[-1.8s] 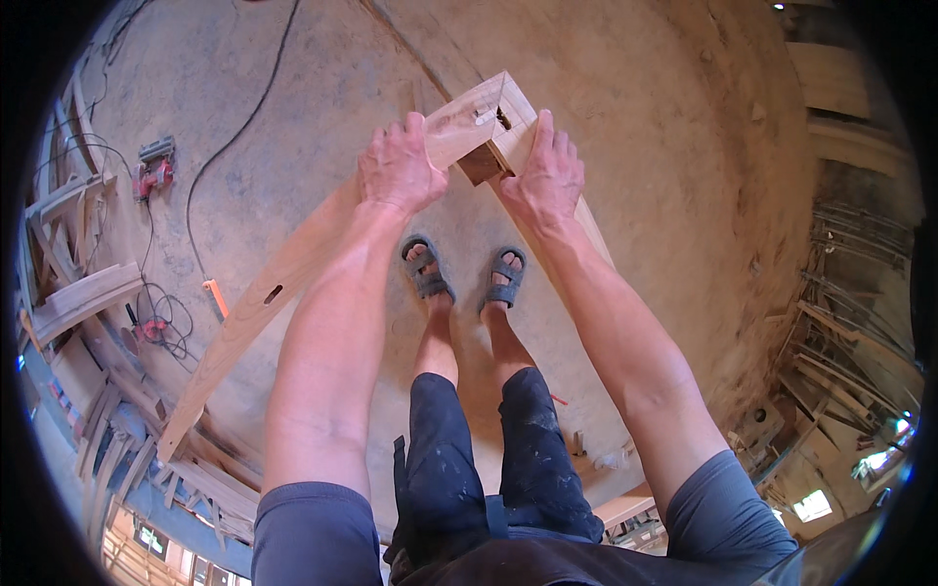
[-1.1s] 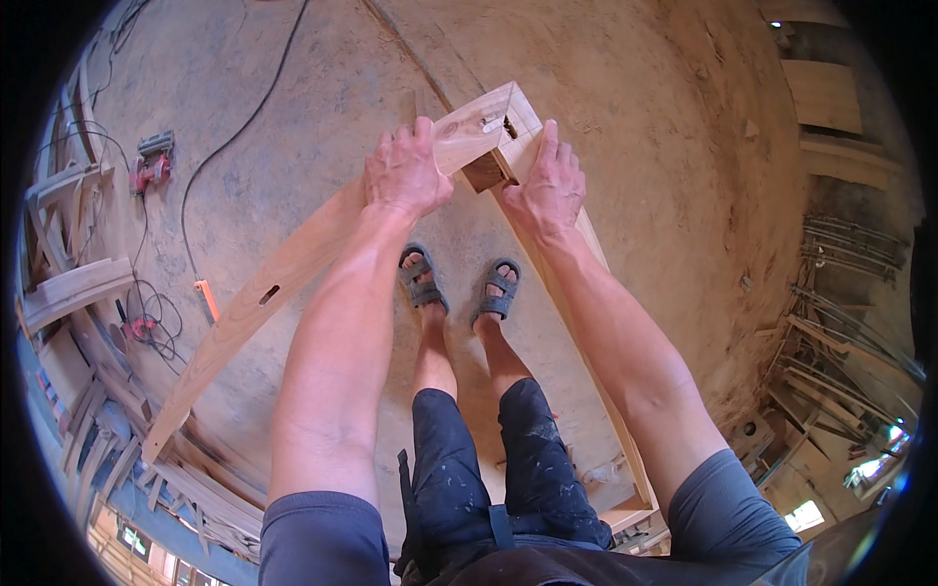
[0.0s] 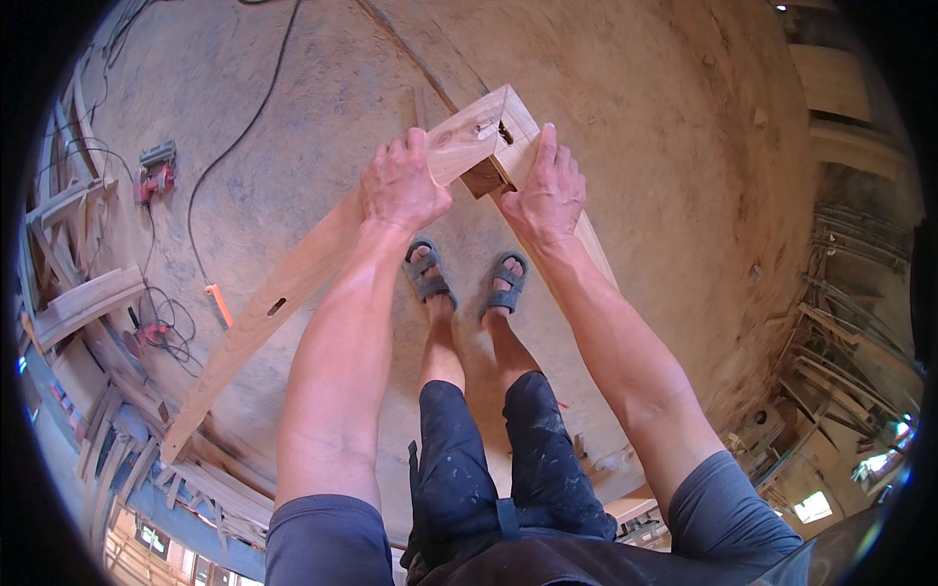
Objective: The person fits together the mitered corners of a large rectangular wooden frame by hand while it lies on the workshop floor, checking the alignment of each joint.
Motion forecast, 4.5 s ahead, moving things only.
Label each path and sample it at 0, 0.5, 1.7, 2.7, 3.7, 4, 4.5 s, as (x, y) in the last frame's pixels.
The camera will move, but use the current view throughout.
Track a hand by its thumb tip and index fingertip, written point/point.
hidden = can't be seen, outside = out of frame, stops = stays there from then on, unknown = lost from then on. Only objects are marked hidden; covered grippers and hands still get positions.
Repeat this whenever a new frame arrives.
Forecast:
large rectangular wooden frame: (485, 141) (484, 141) (483, 150) (475, 149) (558, 240) (654, 479) (654, 479)
left hand: (431, 178)/(419, 146) (447, 185)/(419, 146) (447, 204)/(421, 154) (443, 200)/(415, 149) (379, 217)/(362, 157) (306, 342)/(296, 295) (269, 479)/(255, 449)
right hand: (509, 187)/(552, 127) (532, 152)/(553, 135) (523, 173)/(542, 154) (518, 171)/(537, 147) (464, 463)/(470, 452) (449, 491)/(456, 481) (383, 532)/(381, 524)

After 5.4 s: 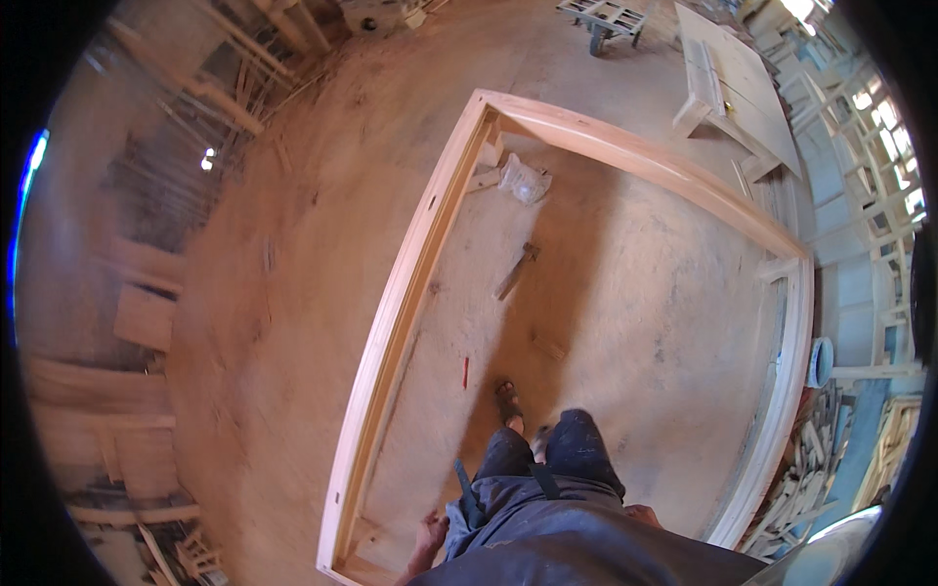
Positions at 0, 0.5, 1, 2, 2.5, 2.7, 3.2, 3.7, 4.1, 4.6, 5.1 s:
large rectangular wooden frame: (491, 114) (491, 114) (491, 114) (484, 119) (486, 116) (482, 127) (658, 245) (658, 245) (658, 245) (658, 245) (785, 252)
left hand: (449, 515)/(439, 508) (455, 354)/(434, 355) (460, 190)/(431, 183) (465, 151)/(445, 145) (465, 151)/(446, 144) (461, 151)/(437, 144) (458, 158)/(440, 138) (584, 179)/(578, 161) (667, 200)/(660, 187) (753, 224)/(750, 206) (762, 240)/(764, 223)
right hand: (621, 519)/(621, 517) (638, 415)/(637, 422) (606, 180)/(608, 172) (559, 133)/(554, 110) (556, 132)/(553, 105) (552, 161)/(558, 136) (594, 293)/(600, 296) (667, 332)/(673, 334) (725, 329)/(728, 332) (792, 301)/(805, 299) (789, 300)/(796, 297)

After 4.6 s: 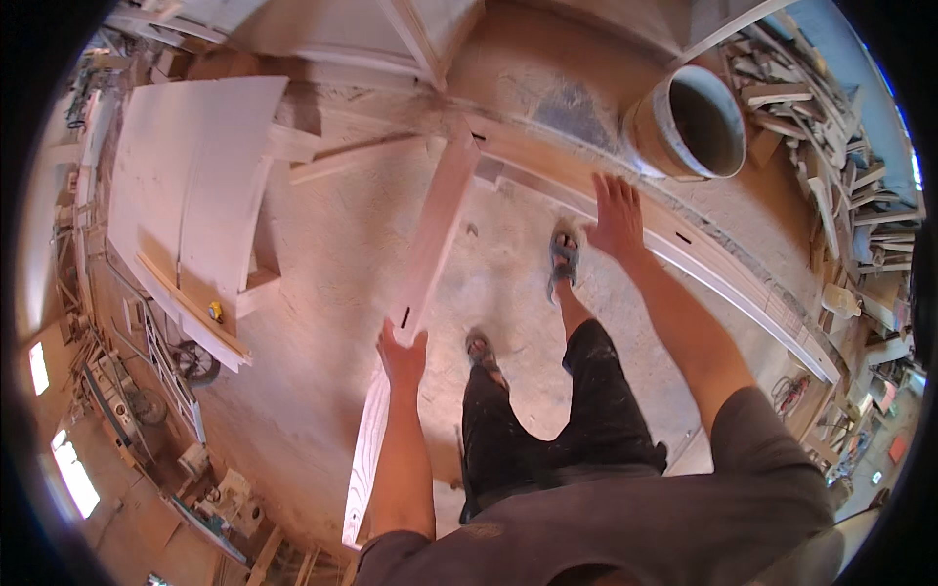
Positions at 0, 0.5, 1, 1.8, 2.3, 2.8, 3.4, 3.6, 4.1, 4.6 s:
large rectangular wooden frame: (447, 198) (467, 164) (468, 159) stops
left hand: (423, 336)/(385, 321) (445, 271)/(407, 248) (439, 266)/(413, 255) stops
right hand: (587, 225)/(595, 176) (577, 193)/(574, 158) stops

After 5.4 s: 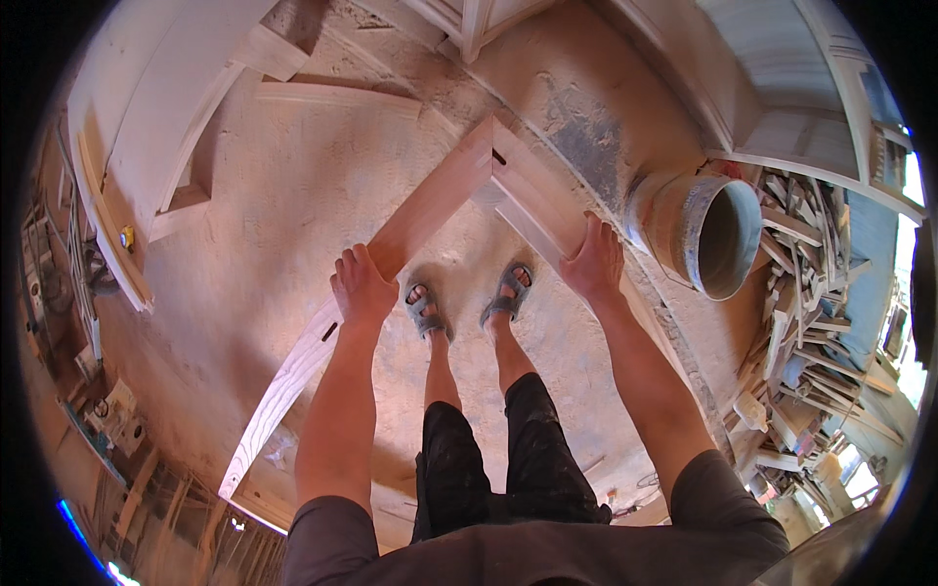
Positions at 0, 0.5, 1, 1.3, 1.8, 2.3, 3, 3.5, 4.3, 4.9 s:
large rectangular wooden frame: (475, 161) (475, 160) (232, 445) (232, 445) (232, 445) (232, 445) (240, 443) stops
left hand: (384, 276)/(363, 255) (393, 283)/(366, 249) (368, 353)/(336, 339) (393, 457)/(370, 452) (393, 534)/(387, 533) (344, 531)/(342, 531) (261, 509)/(257, 511) (256, 498)/(249, 500) stops
right hand: (572, 251)/(589, 211) (569, 260)/(591, 212) (514, 348)/(506, 309) (508, 365)/(487, 343) (331, 477)/(320, 461) (264, 482)/(247, 468) (242, 475)/(220, 464) stops

